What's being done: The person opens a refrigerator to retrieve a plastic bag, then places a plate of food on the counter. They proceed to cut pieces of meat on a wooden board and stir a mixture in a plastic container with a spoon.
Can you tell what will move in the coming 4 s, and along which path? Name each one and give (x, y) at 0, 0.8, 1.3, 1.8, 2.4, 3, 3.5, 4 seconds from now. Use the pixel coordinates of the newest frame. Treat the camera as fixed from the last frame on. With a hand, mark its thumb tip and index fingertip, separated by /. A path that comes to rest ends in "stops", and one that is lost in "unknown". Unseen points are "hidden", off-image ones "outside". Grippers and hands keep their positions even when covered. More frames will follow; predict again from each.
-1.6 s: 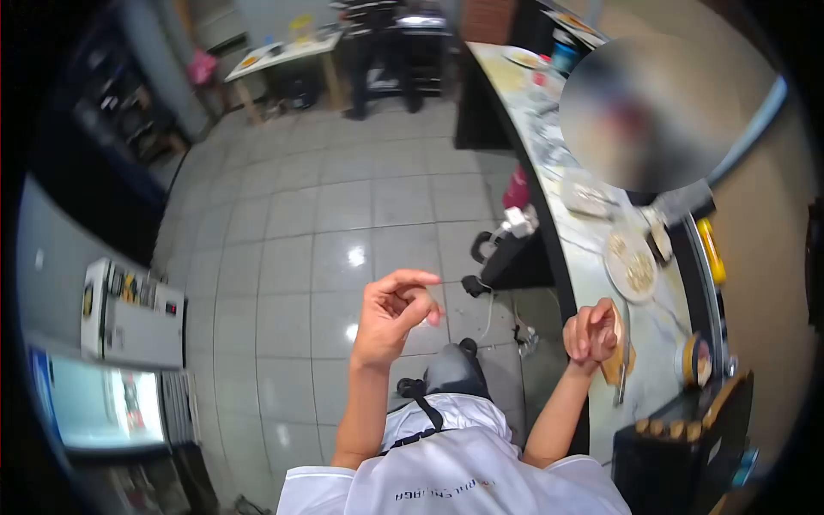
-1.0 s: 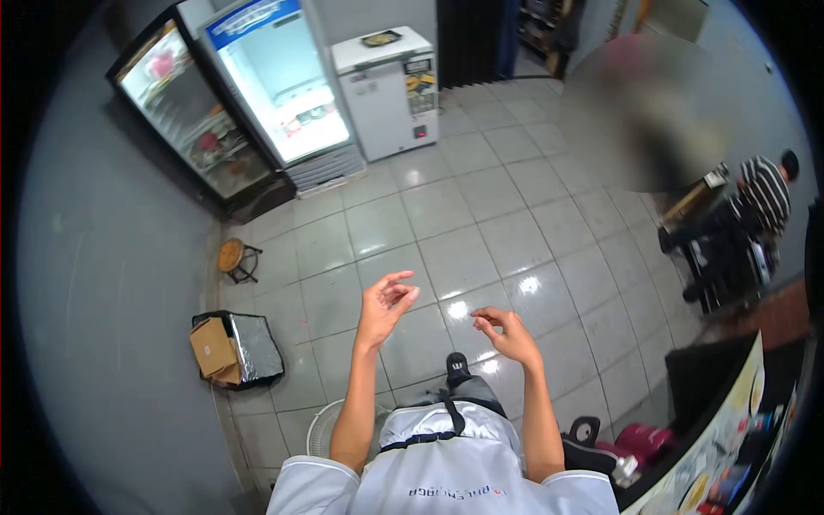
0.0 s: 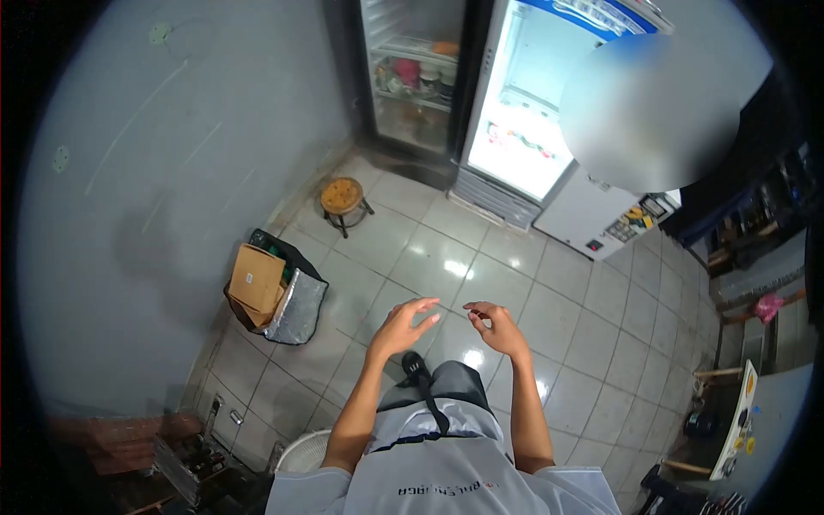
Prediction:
black-framed glass refrigerator door: (412, 80) (412, 80) (412, 80) (412, 80) outside outside (405, 10) (496, 43)
left hand: (439, 320)/(438, 303) (342, 97)/(348, 93) (329, 92)/(335, 91) (347, 35)/(345, 31) (355, 9)/(357, 16) (355, 10)/(353, 17) (336, 34)/(334, 39) (331, 53)/(336, 55)
right hand: (472, 316)/(467, 308) (390, 72)/(381, 69) (353, 95)/(353, 91) (360, 60)/(360, 56) (380, 58)/(380, 54) (368, 62)/(369, 60) (331, 72)/(334, 70) (333, 67)/(350, 57)

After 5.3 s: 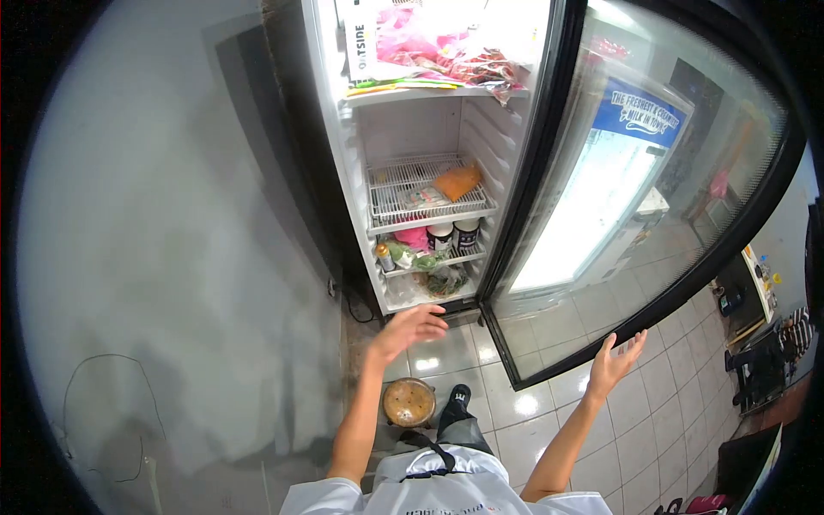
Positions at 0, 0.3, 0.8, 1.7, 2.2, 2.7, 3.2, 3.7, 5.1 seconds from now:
black-framed glass refrigerator door: (624, 200) (638, 189) stops
small clear bag of pale vegetables: (385, 72) (385, 72) (385, 72) (393, 67) (384, 59) (386, 55) (394, 49) (385, 64) (383, 72)
left hand: (398, 336)/(431, 336) (436, 364)/(456, 341) (431, 364)/(432, 351) (401, 70)/(395, 54) (380, 39)/(367, 44) (383, 30)/(364, 33) (400, 35)/(386, 22) (374, 56)/(368, 49) (486, 139)/(483, 131)
right hand: (614, 336)/(642, 329) (586, 344)/(592, 318) (467, 351)/(463, 334) (479, 172)/(473, 165) (477, 175)/(471, 170) (480, 169)/(474, 162) (479, 170)/(473, 163) (487, 171)/(481, 165) (523, 99)/(520, 89)

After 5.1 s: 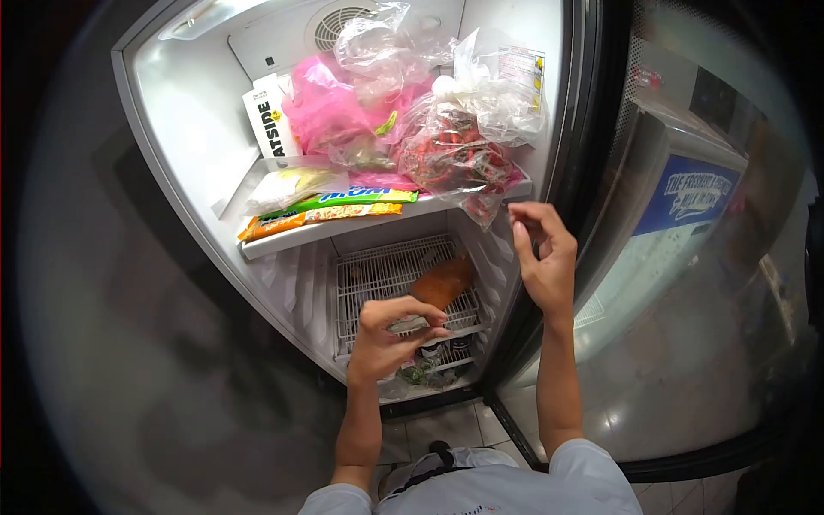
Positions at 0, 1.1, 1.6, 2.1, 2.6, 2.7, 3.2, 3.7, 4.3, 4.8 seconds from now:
clear bag of red chilies: (455, 152) (444, 143) (448, 144) (450, 140) (447, 142) (447, 142) (451, 144) (448, 171) stops
left hand: (445, 328)/(439, 312) (428, 376)/(435, 360) (443, 298)/(442, 264) (477, 181)/(459, 137) (471, 191)/(453, 158) (470, 192)/(453, 160) (465, 197)/(452, 154) (418, 294)/(415, 250) outside/(415, 490) outside
right hand: (518, 226)/(513, 207) (466, 113)/(467, 81) (474, 123)/(476, 113) (482, 151)/(484, 152) (486, 157)/(486, 141) (488, 158)/(486, 139) (492, 161)/(488, 139) (513, 248)/(510, 224) (433, 450)/(430, 436) (503, 502)/(502, 491)

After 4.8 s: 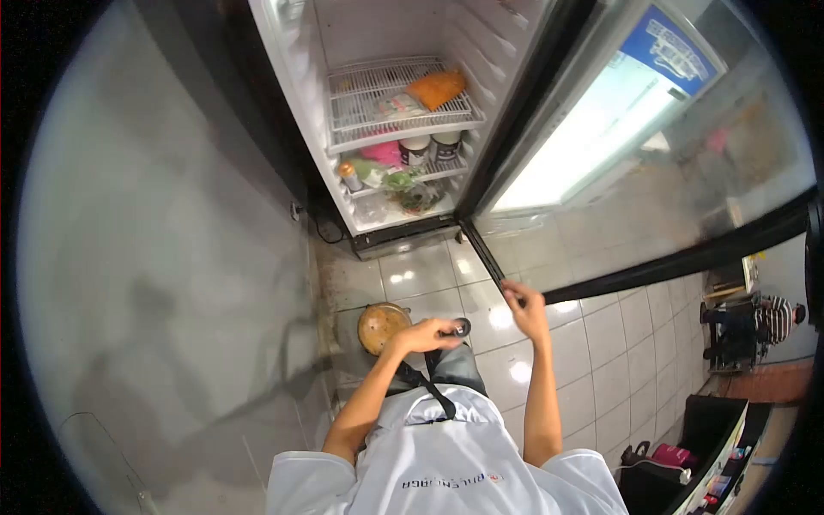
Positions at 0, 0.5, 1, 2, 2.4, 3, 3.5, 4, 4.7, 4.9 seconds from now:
black-framed glass refrigerator door: (644, 154) (644, 154) (634, 185) (443, 133) (396, 101) (377, 80) (371, 83) (371, 83) hidden hidden
left hand: (458, 349)/(463, 330) (476, 338)/(481, 326) (485, 351)/(490, 338) (408, 258)/(367, 211) (301, 149)/(284, 138) (286, 102)/(271, 107) (284, 107)/(263, 115) (600, 289)/(601, 285) (660, 416)/(656, 418) (652, 452)/(647, 455)
right hand: (511, 296)/(510, 282) (632, 279)/(659, 286) (619, 279)/(641, 277) (443, 329)/(453, 297) (455, 323)/(468, 293) (460, 261)/(463, 240) (502, 220)/(497, 213) (630, 330)/(630, 329) (634, 448)/(636, 452) (624, 475)/(626, 477)

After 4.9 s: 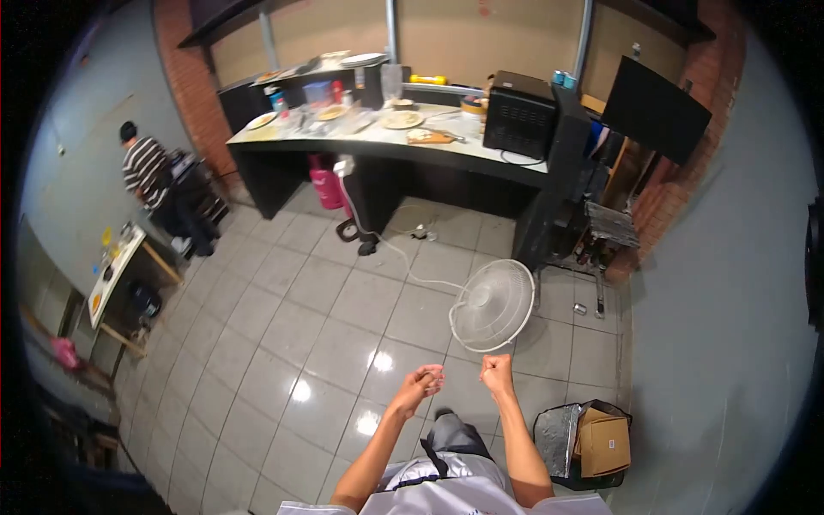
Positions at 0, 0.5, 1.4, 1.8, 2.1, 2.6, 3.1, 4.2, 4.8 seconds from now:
blue plate with egg, meat and chopped vegetables: (475, 102) (475, 102) (475, 102) (475, 102) (475, 102) (475, 102) (475, 102) (478, 103) (445, 99)
left hand: (434, 371)/(439, 366) (379, 240)/(394, 248) (378, 149)/(383, 151) (391, 136)/(396, 142) (409, 132)/(410, 133) (420, 123)/(419, 121) (438, 121)/(441, 120) (452, 95)/(455, 101) (429, 101)/(431, 102)
right hand: (487, 372)/(491, 373) (435, 220)/(426, 226) (421, 155)/(417, 157) (430, 142)/(429, 140) (449, 132)/(451, 128) (455, 123)/(458, 120) (470, 114)/(472, 115) (485, 111)/(495, 116) (456, 103)/(459, 103)

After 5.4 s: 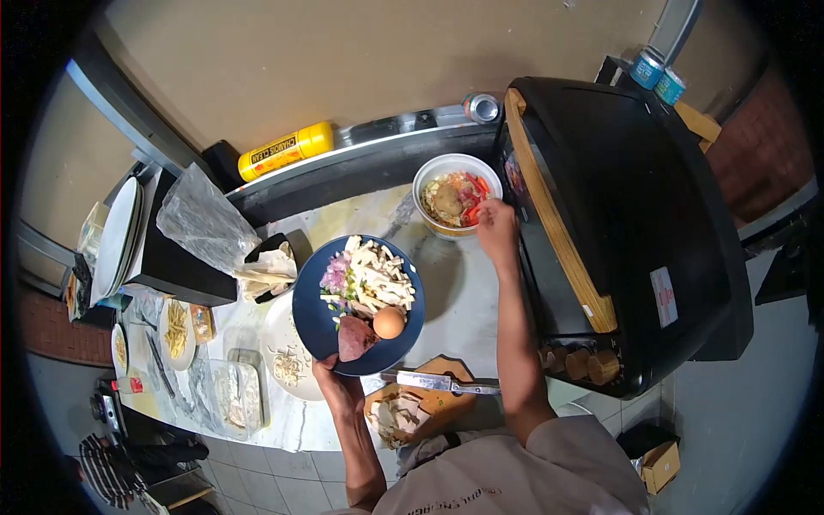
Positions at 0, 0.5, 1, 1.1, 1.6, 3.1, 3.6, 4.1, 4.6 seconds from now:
blue plate with egg, meat and chopped vegetables: (358, 305) (369, 316) (370, 315) (370, 316) (378, 314) (384, 307) (389, 291) stops
left hand: (327, 355)/(331, 334) (340, 360)/(339, 342) (344, 360)/(340, 340) (344, 360)/(341, 339) (349, 358)/(348, 339) (354, 351)/(351, 330) (355, 337)/(354, 317) stops
right hand: (479, 210)/(478, 209) (471, 192)/(478, 184) (485, 177)/(486, 173) (488, 179)/(489, 177) (496, 193)/(494, 189) (476, 195)/(478, 191) (474, 193)/(478, 181) (485, 194)/(482, 189) (491, 196)/(492, 191)

